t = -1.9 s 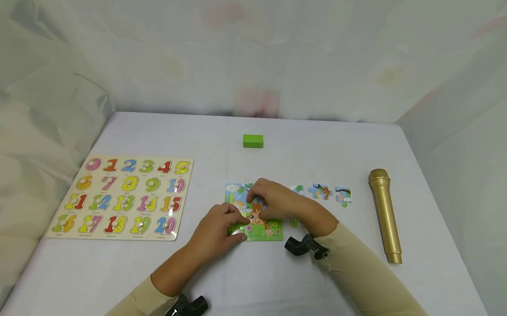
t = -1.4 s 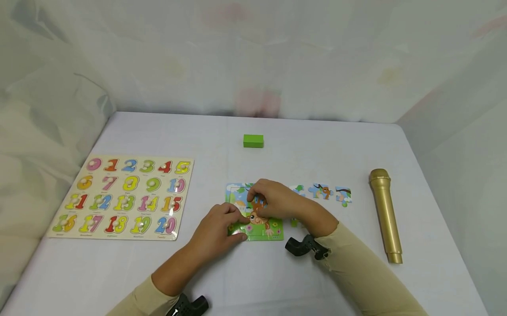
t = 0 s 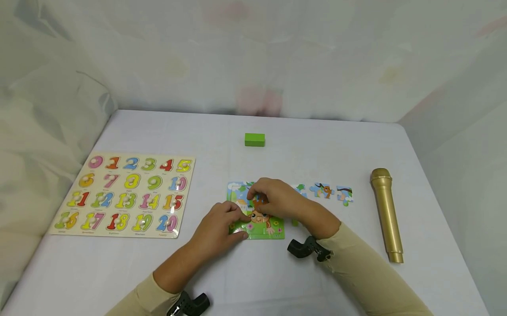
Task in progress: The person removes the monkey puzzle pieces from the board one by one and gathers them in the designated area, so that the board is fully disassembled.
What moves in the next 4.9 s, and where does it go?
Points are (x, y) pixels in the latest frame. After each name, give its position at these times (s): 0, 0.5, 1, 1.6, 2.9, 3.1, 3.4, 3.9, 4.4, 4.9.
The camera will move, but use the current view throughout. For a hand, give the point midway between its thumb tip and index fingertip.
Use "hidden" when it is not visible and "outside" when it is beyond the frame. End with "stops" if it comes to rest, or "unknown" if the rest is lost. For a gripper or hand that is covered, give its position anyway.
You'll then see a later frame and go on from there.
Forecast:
jigsaw piece with monkey body: (257, 207) (257, 207) (257, 207) (256, 207) (260, 204) (267, 203) (282, 203) (303, 205) (322, 212) (327, 217)
left hand: (243, 230) (243, 230) (243, 230) (243, 230) (243, 230) (243, 230) (243, 229) (244, 228) (258, 214) (261, 210)
right hand: (247, 205) (247, 205) (248, 205) (249, 203) (256, 201) (263, 200) (276, 199) (297, 201) (316, 209) (320, 210)

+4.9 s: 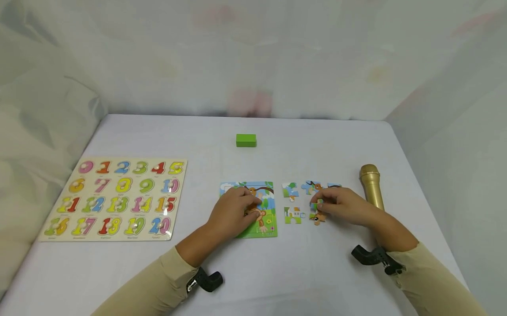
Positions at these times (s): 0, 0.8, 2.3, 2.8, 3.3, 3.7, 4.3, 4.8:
left hand: (254, 209) (254, 210) (246, 230) (252, 227) stops
right hand: (311, 207) (309, 205) (260, 202) (254, 206) (255, 208) (255, 207) (252, 201) (267, 200)

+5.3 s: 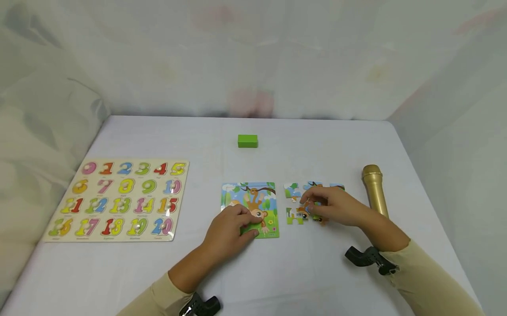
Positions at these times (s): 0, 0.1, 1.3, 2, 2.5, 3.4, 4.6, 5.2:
jigsaw piece with monkey eye and sky: (307, 209) (313, 212) (340, 211) stops
left hand: (253, 228) (253, 227) (254, 228) (251, 230) (240, 229) (221, 226) stops
right hand: (301, 208) (307, 209) (334, 209) (333, 207) (305, 202) (240, 214) (229, 222) (227, 218)

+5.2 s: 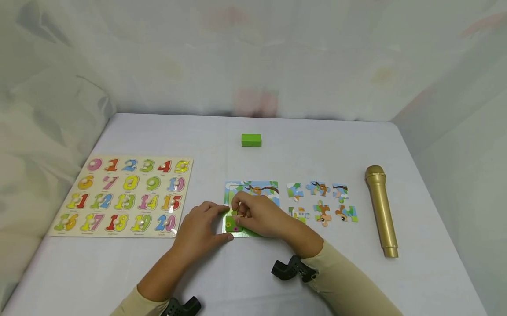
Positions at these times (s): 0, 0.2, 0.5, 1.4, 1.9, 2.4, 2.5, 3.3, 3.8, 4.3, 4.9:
green corner jigsaw piece with flowers: (234, 223) (238, 222) (255, 223) (293, 235) (298, 240) (300, 242) stops
right hand: (229, 217) (235, 214) (250, 215) (289, 231) (294, 233) (295, 235) (295, 235) (273, 220) (251, 218) stops

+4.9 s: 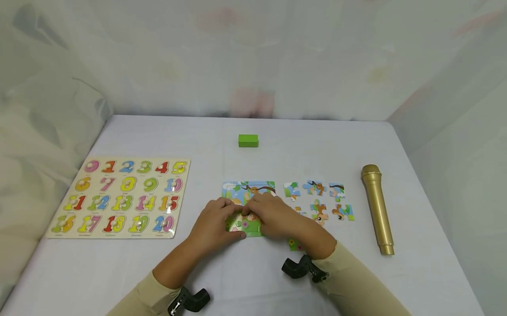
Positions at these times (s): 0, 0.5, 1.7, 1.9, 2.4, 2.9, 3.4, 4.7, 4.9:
green edge jigsaw piece with pink flower: (250, 226) (249, 225) (278, 223) (291, 226) (312, 231) (320, 238) stops
left hand: (237, 224) (238, 224) (239, 223) (239, 223) (239, 223) (239, 223) (239, 224) (247, 223) (251, 224)
right hand: (248, 219) (241, 223) (269, 220) (282, 222) (307, 229) (314, 237) (313, 236) (269, 215) (262, 217)

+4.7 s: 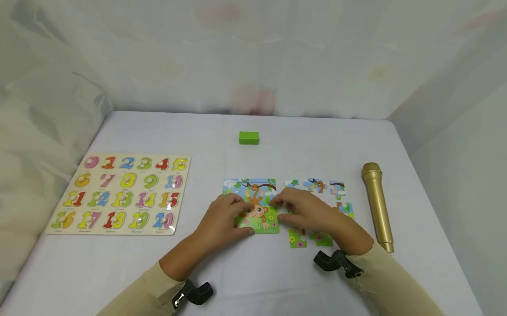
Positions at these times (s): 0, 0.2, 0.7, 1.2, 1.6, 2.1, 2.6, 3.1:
green corner jigsaw piece with monkey arm: (269, 222) (269, 222) (268, 222) (269, 221) (270, 220) (306, 225) (341, 232) hidden
right hand: (269, 213) (263, 214) (262, 216) (262, 215) (267, 213) (303, 221) (340, 227) unknown

